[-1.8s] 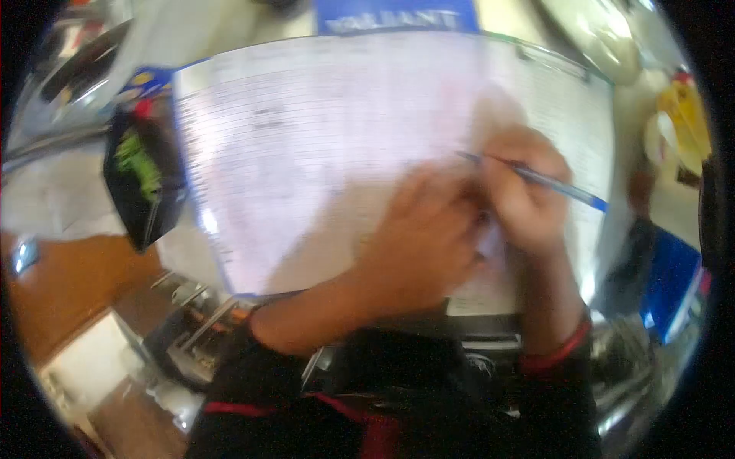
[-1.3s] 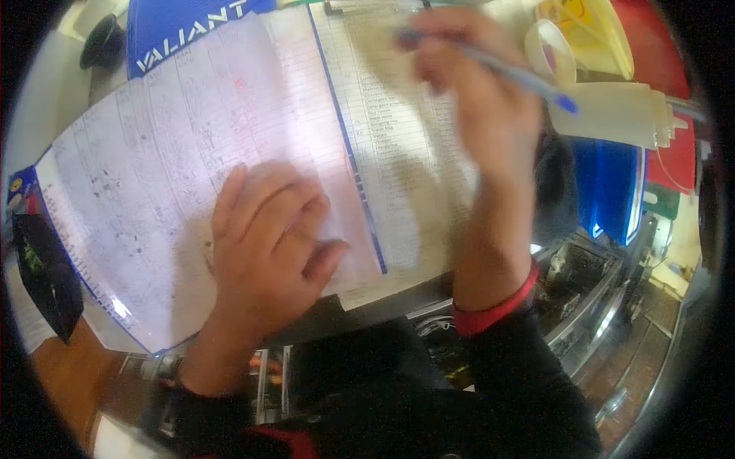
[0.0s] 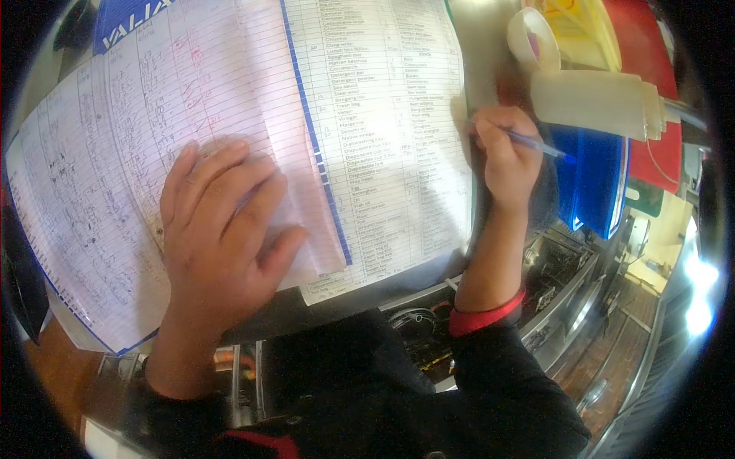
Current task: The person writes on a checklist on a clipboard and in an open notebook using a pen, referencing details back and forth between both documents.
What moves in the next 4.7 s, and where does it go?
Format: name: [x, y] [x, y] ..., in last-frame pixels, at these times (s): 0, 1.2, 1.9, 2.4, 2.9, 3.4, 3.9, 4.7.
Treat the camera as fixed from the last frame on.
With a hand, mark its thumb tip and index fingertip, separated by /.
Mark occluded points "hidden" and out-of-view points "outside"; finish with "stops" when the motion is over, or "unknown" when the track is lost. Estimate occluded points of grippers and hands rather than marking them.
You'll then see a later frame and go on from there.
blue ballpoint pen: [525, 140] [549, 143] [283, 127] [306, 100] [296, 99] [305, 99] [339, 45] [489, 225]
left hand: [295, 231]/[276, 183] [289, 236]/[274, 187] [298, 251]/[289, 220] [286, 243]/[281, 219] [288, 244]/[284, 219] [291, 249]/[289, 218] [288, 249]/[277, 221] [302, 239]/[295, 219]
right hand: [480, 121]/[479, 122] [494, 121]/[498, 111] [229, 143]/[227, 141] [252, 116]/[245, 114] [246, 115]/[250, 117] [250, 115]/[257, 116] [266, 60]/[253, 57] [446, 216]/[450, 212]

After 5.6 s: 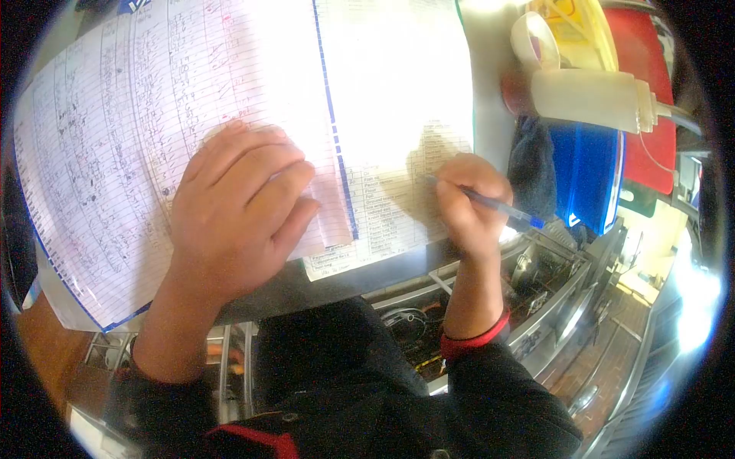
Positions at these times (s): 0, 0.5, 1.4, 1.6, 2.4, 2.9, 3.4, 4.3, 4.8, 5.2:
blue ballpoint pen: [487, 201] [482, 152] [333, 70] [332, 72] [329, 66] [343, 69] [328, 63] [296, 105] [329, 73] [327, 75]
left hand: [302, 205]/[305, 171] [298, 207]/[294, 175] [285, 207]/[284, 182] [281, 210]/[284, 185] [297, 210]/[295, 178] [306, 216]/[302, 183] [296, 215]/[297, 182] [291, 222]/[287, 195] [298, 214]/[294, 183] [300, 217]/[297, 182]
right hand: [441, 186]/[445, 183] [429, 143]/[431, 128] [267, 84]/[270, 84] [272, 87]/[276, 91] [274, 85]/[280, 90] [286, 90]/[293, 91] [269, 83]/[279, 87] [237, 125]/[256, 121] [268, 90]/[275, 93] [261, 92]/[275, 93]

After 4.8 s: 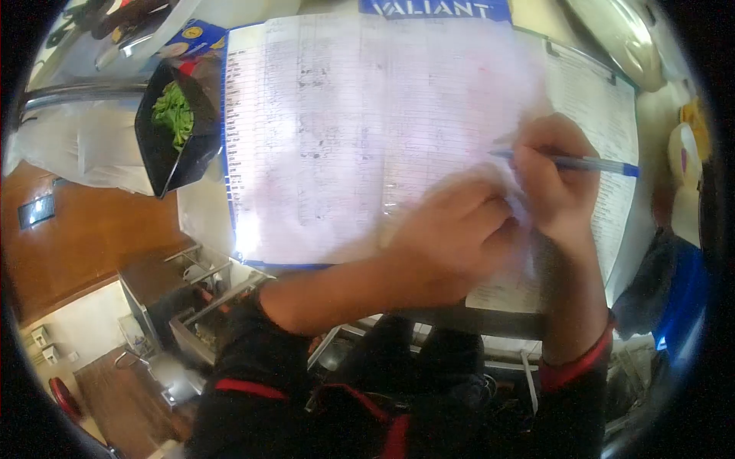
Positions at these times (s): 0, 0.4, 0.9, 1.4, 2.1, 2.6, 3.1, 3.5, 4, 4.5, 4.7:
blue ballpoint pen: [567, 162] [565, 162] [672, 175] [658, 244] [659, 234] [661, 236] [562, 209] [528, 210] [556, 198] [658, 230] [647, 283]
left hand: [499, 252]/[509, 229] [496, 256]/[508, 228] [493, 249]/[511, 226] [499, 244]/[511, 224] [497, 242]/[510, 222] [493, 246]/[511, 222] [490, 258]/[499, 238] [481, 301]/[493, 285] [492, 294]/[512, 273] [481, 292]/[504, 272] [479, 290]/[505, 270]
right hand: [522, 153]/[528, 159] [521, 154]/[528, 159] [654, 145]/[651, 125] [632, 226]/[637, 223] [637, 211]/[638, 213] [644, 213]/[645, 215] [520, 201]/[527, 189] [486, 194]/[490, 188] [518, 182]/[517, 177] [640, 213]/[647, 193] [632, 265]/[639, 256]

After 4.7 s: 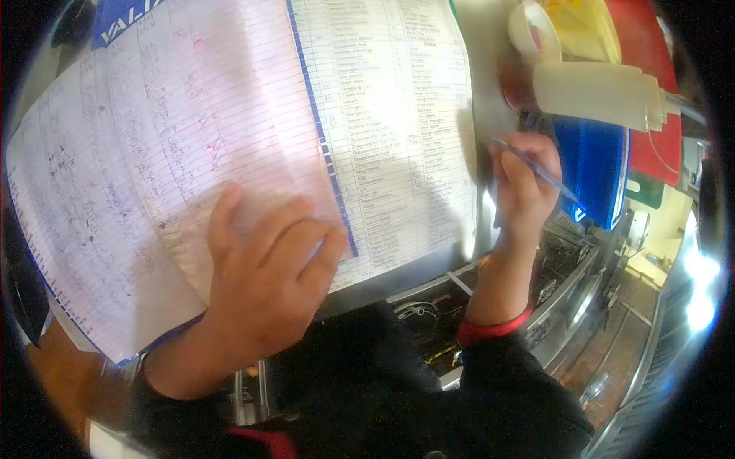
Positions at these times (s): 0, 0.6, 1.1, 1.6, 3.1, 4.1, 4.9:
blue ballpoint pen: [537, 170] [529, 168] [527, 190] [522, 185] [301, 176] [304, 170] [304, 139]
left hand: [322, 270]/[334, 239] [321, 265]/[339, 226] [323, 263]/[339, 226] [322, 262]/[338, 224] [327, 288]/[337, 254] [322, 272]/[318, 245] [311, 277]/[302, 233]
right hand: [508, 157]/[512, 146] [494, 158]/[498, 151] [493, 182]/[499, 176] [490, 177]/[494, 174] [255, 182]/[245, 177] [251, 191]/[254, 177] [251, 172]/[259, 166]

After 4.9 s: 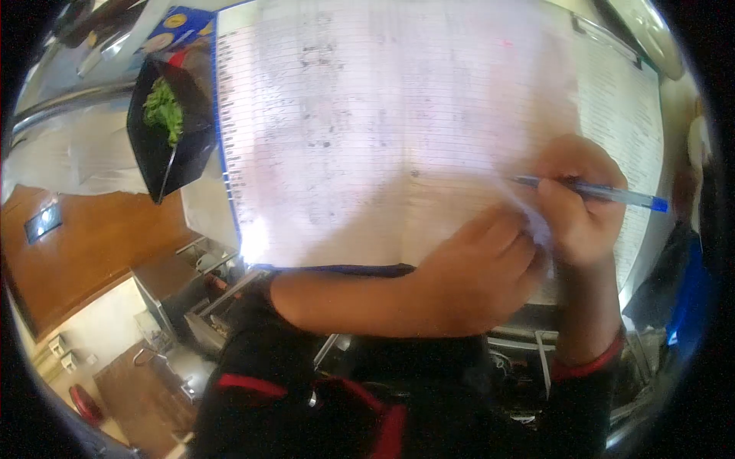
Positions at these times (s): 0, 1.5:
blue ballpoint pen: [593, 190] [653, 320]
left hand: [523, 288]/[533, 251] [525, 271]/[537, 254]
right hand: [544, 190]/[551, 189] [635, 304]/[644, 295]

